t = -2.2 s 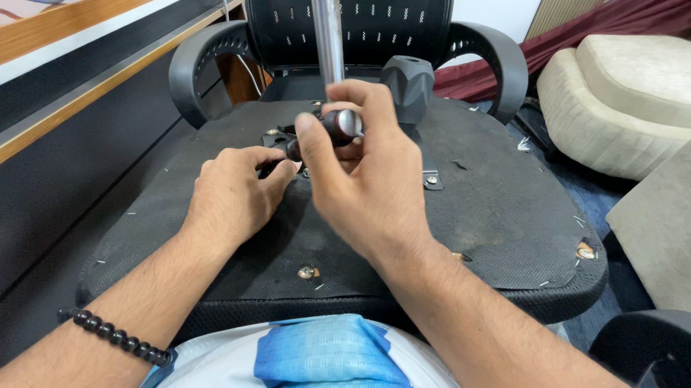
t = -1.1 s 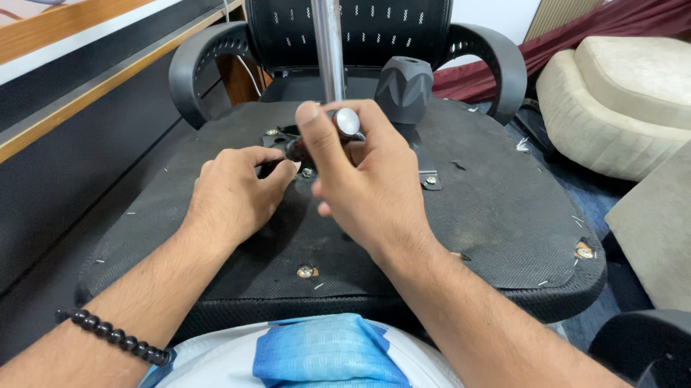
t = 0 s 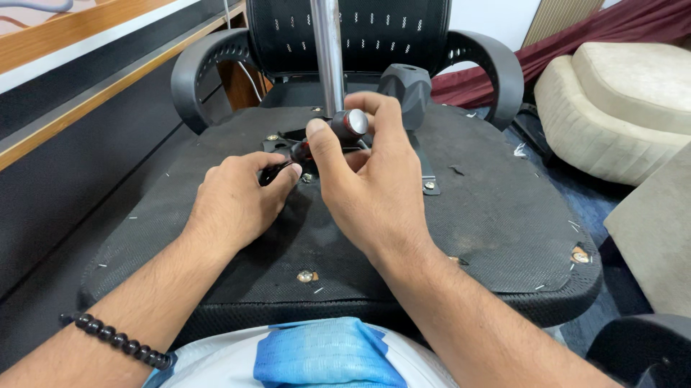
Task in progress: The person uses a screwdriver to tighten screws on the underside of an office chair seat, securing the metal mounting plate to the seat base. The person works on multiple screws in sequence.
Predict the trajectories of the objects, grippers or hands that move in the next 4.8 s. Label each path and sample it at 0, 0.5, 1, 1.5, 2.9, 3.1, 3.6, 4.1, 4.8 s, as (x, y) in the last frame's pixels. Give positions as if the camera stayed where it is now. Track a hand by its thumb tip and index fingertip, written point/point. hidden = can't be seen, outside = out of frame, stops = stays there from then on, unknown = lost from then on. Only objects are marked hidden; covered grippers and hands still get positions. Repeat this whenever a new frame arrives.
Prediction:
red and black screwdriver: (327, 137) (323, 139) (319, 139) (325, 142) (300, 157) (293, 151) (310, 147) (316, 140) (324, 142)
left hand: (296, 176)/(282, 172) (297, 175)/(285, 169) (294, 173)/(292, 165) (297, 173)/(289, 166) (287, 184)/(277, 189) (292, 182)/(285, 179) (297, 171)/(292, 178) (300, 168)/(297, 170) (297, 176)/(298, 176)
right hand: (321, 131)/(349, 111) (314, 130)/(335, 121) (312, 132)/(323, 107) (311, 131)/(340, 116) (271, 158)/(298, 122) (270, 159)/(284, 118) (300, 150)/(308, 110) (308, 146)/(325, 90) (312, 129)/(334, 145)

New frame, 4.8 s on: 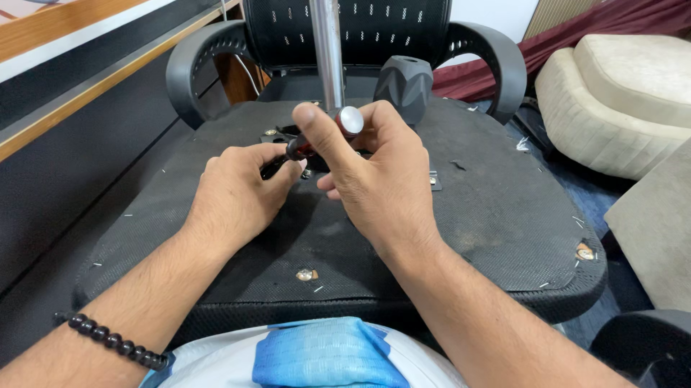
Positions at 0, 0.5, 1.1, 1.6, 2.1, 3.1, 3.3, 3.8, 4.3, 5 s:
red and black screwdriver: (323, 136) (311, 140) (280, 154) (271, 160) (270, 159) (277, 166) (310, 141) (306, 140) (307, 142) (311, 136)
left hand: (296, 171)/(297, 171) (296, 170)/(289, 181) (282, 176)/(292, 159) (289, 187)/(292, 170) (290, 186)/(292, 169) (295, 181)/(292, 168) (292, 177)/(282, 179) (298, 170)/(293, 168) stops
right hand: (311, 123)/(334, 139) (293, 132)/(311, 121) (262, 172)/(273, 119) (252, 183)/(262, 126) (247, 183)/(263, 126) (252, 190)/(279, 159) (281, 145)/(323, 154) (299, 148)/(307, 102) (303, 158)/(301, 108) (313, 144)/(326, 92)

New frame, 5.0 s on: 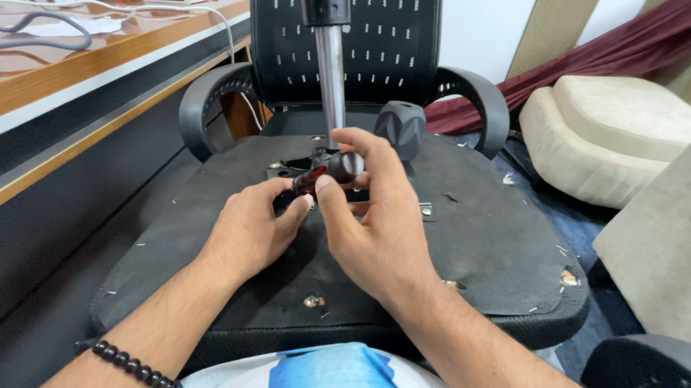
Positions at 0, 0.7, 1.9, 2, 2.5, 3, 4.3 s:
right hand: (326, 181)/(337, 138) (322, 172)/(342, 148) (329, 170)/(344, 159) (327, 171)/(340, 147) (323, 179)/(340, 142) (318, 182)/(337, 146) (322, 178)/(344, 165)

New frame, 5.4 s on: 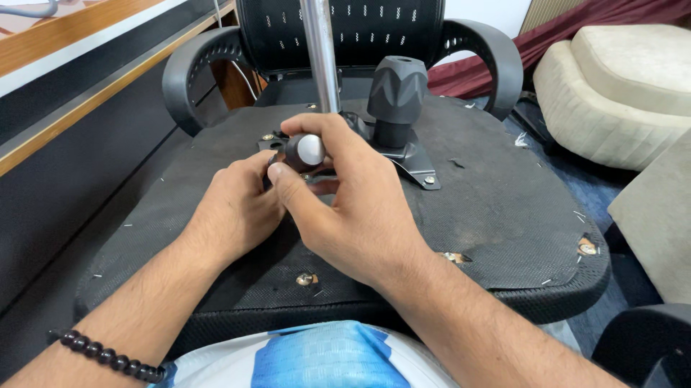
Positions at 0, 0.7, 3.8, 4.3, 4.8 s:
red and black screwdriver: (295, 156) (319, 139) hidden (298, 103) (259, 146)
left hand: (289, 180)/(290, 176) (291, 172)/(280, 167) (282, 170)/(246, 143) (285, 171)/(277, 165) (271, 178)/(271, 185)
right hand: (277, 172)/(286, 131) (301, 141)/(317, 128) unknown

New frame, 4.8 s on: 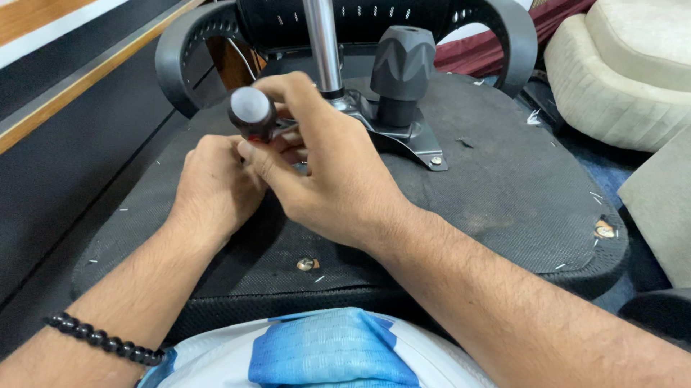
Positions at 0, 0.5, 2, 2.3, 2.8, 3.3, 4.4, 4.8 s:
red and black screwdriver: (253, 124) (271, 113) (293, 96) (295, 117) (307, 123) (321, 125) (297, 96) (229, 55)
left hand: (269, 160)/(269, 168) (272, 161)/(270, 159) (280, 160)/(266, 141) (286, 164)/(277, 164) (293, 172)/(276, 167) (304, 169)/(290, 174) (219, 158)/(229, 145) (243, 170)/(243, 166)
right hand: (245, 147)/(253, 96) (250, 140)/(262, 87) (287, 102)/(291, 34) (259, 118)/(285, 89) (254, 111)/(283, 119) (289, 99)/(318, 109) (239, 49)/(283, 85) (195, 63)/(237, 23)

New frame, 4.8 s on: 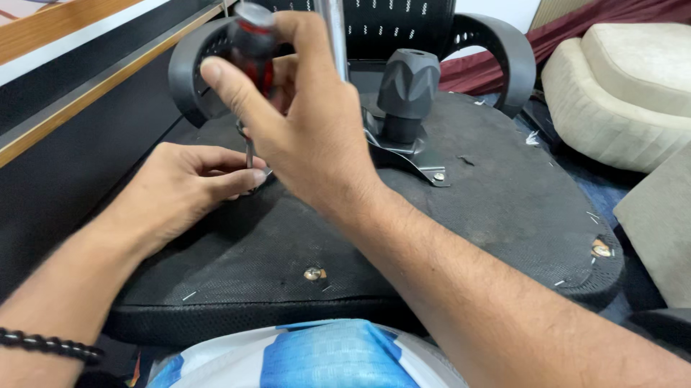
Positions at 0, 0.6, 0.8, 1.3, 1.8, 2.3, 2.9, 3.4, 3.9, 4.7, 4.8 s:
red and black screwdriver: (253, 75) (265, 72) (265, 71) (265, 100) (272, 90) (310, 50) (477, 73) (415, 118) (433, 133) (408, 156) (407, 156)
long silver screw: hidden (379, 168) (379, 168) (379, 168) (379, 168) (374, 173) (369, 179) (332, 170) (343, 171) (334, 168) (335, 170)
left hand: (254, 181)/(254, 176) (263, 170)/(260, 163) (264, 170)/(260, 164) (252, 172)/(249, 169) (261, 175)/(257, 172) (314, 181)/(320, 163) (370, 182)/(353, 184) (334, 180)/(318, 188) (344, 182)/(339, 167) (330, 177)/(331, 167) (340, 183)/(333, 175)
right hand: (222, 83)/(260, 46) (254, 120)/(260, 88) (256, 118)/(261, 87) (236, 132)/(258, 120) (241, 125)/(260, 123) (284, 81)/(308, 65) (426, 87)/(441, 89) (370, 136)/(378, 126) (384, 149)/(387, 140) (364, 168)/(370, 152) (366, 168)/(372, 153)

